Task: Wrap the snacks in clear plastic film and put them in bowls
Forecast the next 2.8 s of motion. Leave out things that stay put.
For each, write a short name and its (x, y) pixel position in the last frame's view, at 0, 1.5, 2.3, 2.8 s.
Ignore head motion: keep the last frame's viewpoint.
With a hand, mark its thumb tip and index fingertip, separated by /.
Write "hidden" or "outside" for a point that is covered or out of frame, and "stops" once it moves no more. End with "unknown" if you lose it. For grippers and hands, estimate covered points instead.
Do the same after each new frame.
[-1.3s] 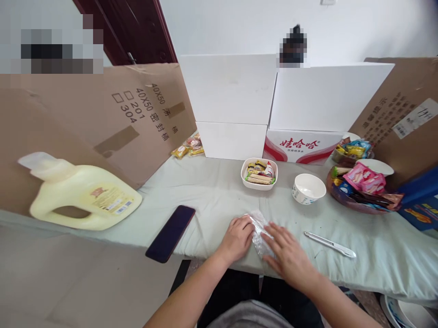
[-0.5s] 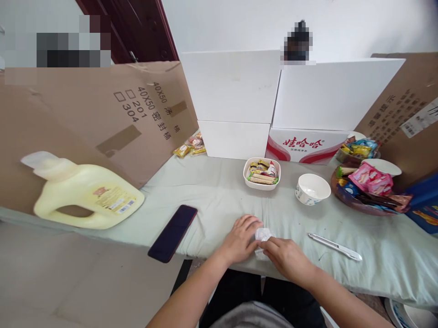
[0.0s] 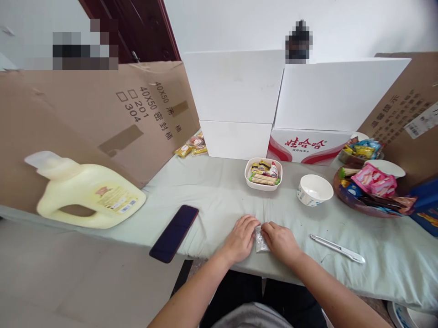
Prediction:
left hand: (254, 234)/(262, 226) (182, 218)/(174, 203) (238, 239)/(242, 227) (240, 228)/(244, 215)
right hand: (264, 230)/(264, 233) (271, 251)/(265, 244) (304, 184)/(308, 199) (317, 249)/(314, 246)

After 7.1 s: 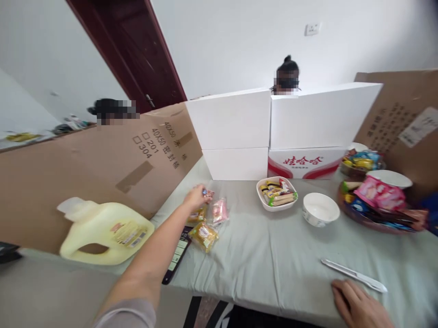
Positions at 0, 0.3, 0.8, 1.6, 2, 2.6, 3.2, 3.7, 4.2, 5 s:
clear plastic film sheet: (207, 194) (250, 202) (292, 272) (290, 267) (277, 268) (282, 267) (278, 283) (283, 280) (279, 272) (281, 276)
dark red snack packet: (207, 194) (249, 203) (291, 274) (290, 272) (285, 270) (286, 272) (291, 268) (275, 250) (262, 179) (264, 187)
white utility knife: (355, 275) (355, 275) (332, 270) (355, 277) (370, 279) stops
left hand: (211, 198)/(206, 192) (253, 210)/(245, 197) (279, 288)/(288, 293) (283, 275)/(279, 263) (251, 259)/(249, 261) (267, 261)/(268, 254) (296, 294)/(303, 296) (284, 264)/(280, 245) (268, 181)/(260, 177) (260, 251)/(264, 242)
right hand: (334, 294)/(332, 287) (340, 288)/(336, 287) (350, 281)/(335, 269) (364, 285)/(355, 271) (314, 289)/(308, 280) (311, 271)/(308, 261) (310, 292)/(297, 277) (319, 290)/(313, 282) (319, 290)/(312, 283) (319, 285)/(310, 276)

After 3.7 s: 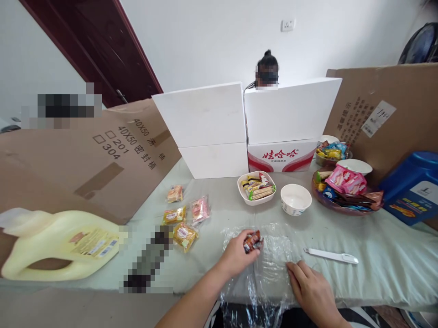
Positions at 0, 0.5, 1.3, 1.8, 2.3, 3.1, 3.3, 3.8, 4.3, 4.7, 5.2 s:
clear plastic film sheet: (260, 269) (256, 261) (258, 265) (257, 272) (262, 250) (259, 247) (259, 247) (265, 248) (250, 246) (258, 248) (260, 246)
dark red snack packet: (253, 241) (241, 174) (244, 181) stops
left hand: (259, 254)/(257, 235) (247, 175)/(240, 172) (237, 244)/(242, 235) (223, 303)/(237, 307) (224, 245)/(225, 246) (247, 247)/(253, 243) (265, 266)/(264, 236) (255, 269)/(252, 236) (232, 256)/(229, 230) (219, 265)/(226, 266) (222, 236)/(226, 235)
right hand: (292, 272)/(287, 266) (291, 273)/(286, 267) (291, 268)/(285, 261) (299, 292)/(287, 270) (301, 254)/(299, 245) (289, 238)/(291, 231) (288, 236)/(290, 230) (294, 241)/(293, 227) (271, 259)/(271, 235) (294, 282)/(289, 268) (296, 247)/(294, 246)

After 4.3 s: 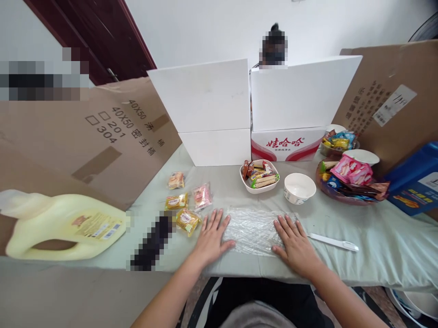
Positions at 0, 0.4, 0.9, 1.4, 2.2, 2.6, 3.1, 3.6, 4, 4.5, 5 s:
clear plastic film sheet: (252, 231) (260, 233) (262, 232) (263, 230) (256, 230) (262, 246) (269, 259) (261, 239) (259, 237) (261, 239) (265, 241)
left hand: (234, 241)/(231, 216) (221, 249)/(228, 249) (224, 222)/(229, 221) (230, 215)/(232, 212) (267, 255)/(269, 241) (276, 295)/(280, 274) (270, 283)/(271, 259) (265, 288)/(265, 244) (263, 281)/(265, 250) (250, 243)/(256, 236) (258, 238)/(264, 232)
right hand: (272, 244)/(273, 222) (294, 265)/(290, 252) (298, 233)/(295, 232) (292, 229)/(294, 222) (289, 278)/(286, 246) (307, 286)/(288, 278) (313, 289)/(295, 281) (267, 228)/(264, 227) (263, 226)/(263, 225) (261, 225)/(263, 224) (268, 270)/(260, 253)

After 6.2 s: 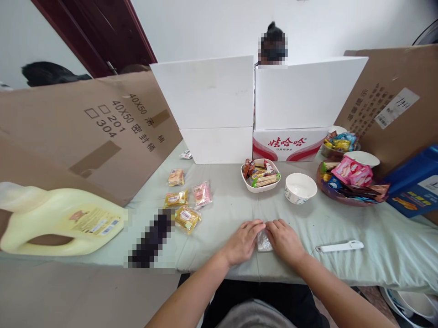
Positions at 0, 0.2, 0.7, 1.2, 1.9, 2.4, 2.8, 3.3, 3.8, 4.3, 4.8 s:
clear plastic film sheet: (203, 194) (203, 194) (203, 194) (203, 194) (228, 199) (248, 203) (273, 232) (264, 231) (271, 233) (264, 236) (267, 246)
pink snack packet: (203, 194) (203, 194) (203, 194) (203, 194) (226, 198) (244, 202) (270, 232) (265, 231) (268, 233) (268, 236) (268, 236)
white utility knife: (341, 246) (341, 246) (341, 246) (341, 246) (341, 246) (343, 249) (334, 250) (312, 238) (346, 250) stops
left hand: (254, 240)/(266, 226) (259, 239)/(265, 236) (261, 240)/(265, 227) (257, 239)/(262, 227) (210, 194)/(216, 182) (240, 209)/(242, 198) (250, 245)/(259, 242) (249, 240)/(253, 232) (250, 236)/(247, 215) (215, 246)/(219, 253) (255, 267)/(260, 272)
right hand: (268, 229)/(267, 231) (268, 228)/(267, 231) (270, 248)/(264, 248) (292, 190)/(292, 188) (311, 217)/(307, 212) (321, 245)/(318, 238) (314, 246)/(312, 242) (281, 232)/(275, 232) (293, 235)/(293, 217) (299, 260)/(292, 255) (289, 263)/(290, 274)

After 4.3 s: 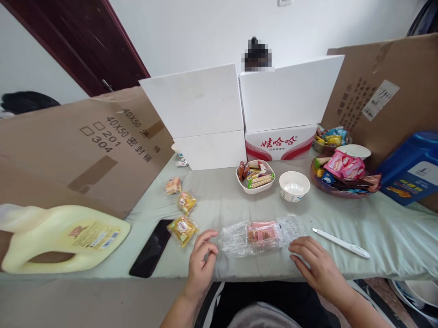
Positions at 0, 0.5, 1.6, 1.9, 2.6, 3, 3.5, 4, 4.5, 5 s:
clear plastic film sheet: (260, 236) (265, 246) (259, 247) (256, 253) (251, 246) (255, 245) (266, 244) (259, 241) (261, 241) (263, 241)
pink snack packet: (263, 234) (263, 234) (269, 242) (257, 223) (254, 183) (252, 168) stops
left hand: (212, 250)/(218, 256) (254, 268)/(260, 272) (268, 260)/(268, 237) (257, 235)/(255, 210) (262, 160)/(252, 158) (270, 251)/(271, 242) (255, 234)/(254, 212) (226, 292)/(238, 275) (223, 231)/(224, 232) (227, 227)/(229, 224)
right hand: (296, 257)/(289, 253) (287, 262)/(290, 272) (277, 255)/(284, 224) (277, 254)/(283, 224) (278, 253)/(281, 225) (279, 255)/(280, 228) (280, 226)/(277, 210) (303, 295)/(288, 268) (297, 239)/(294, 233) (294, 228)/(298, 220)

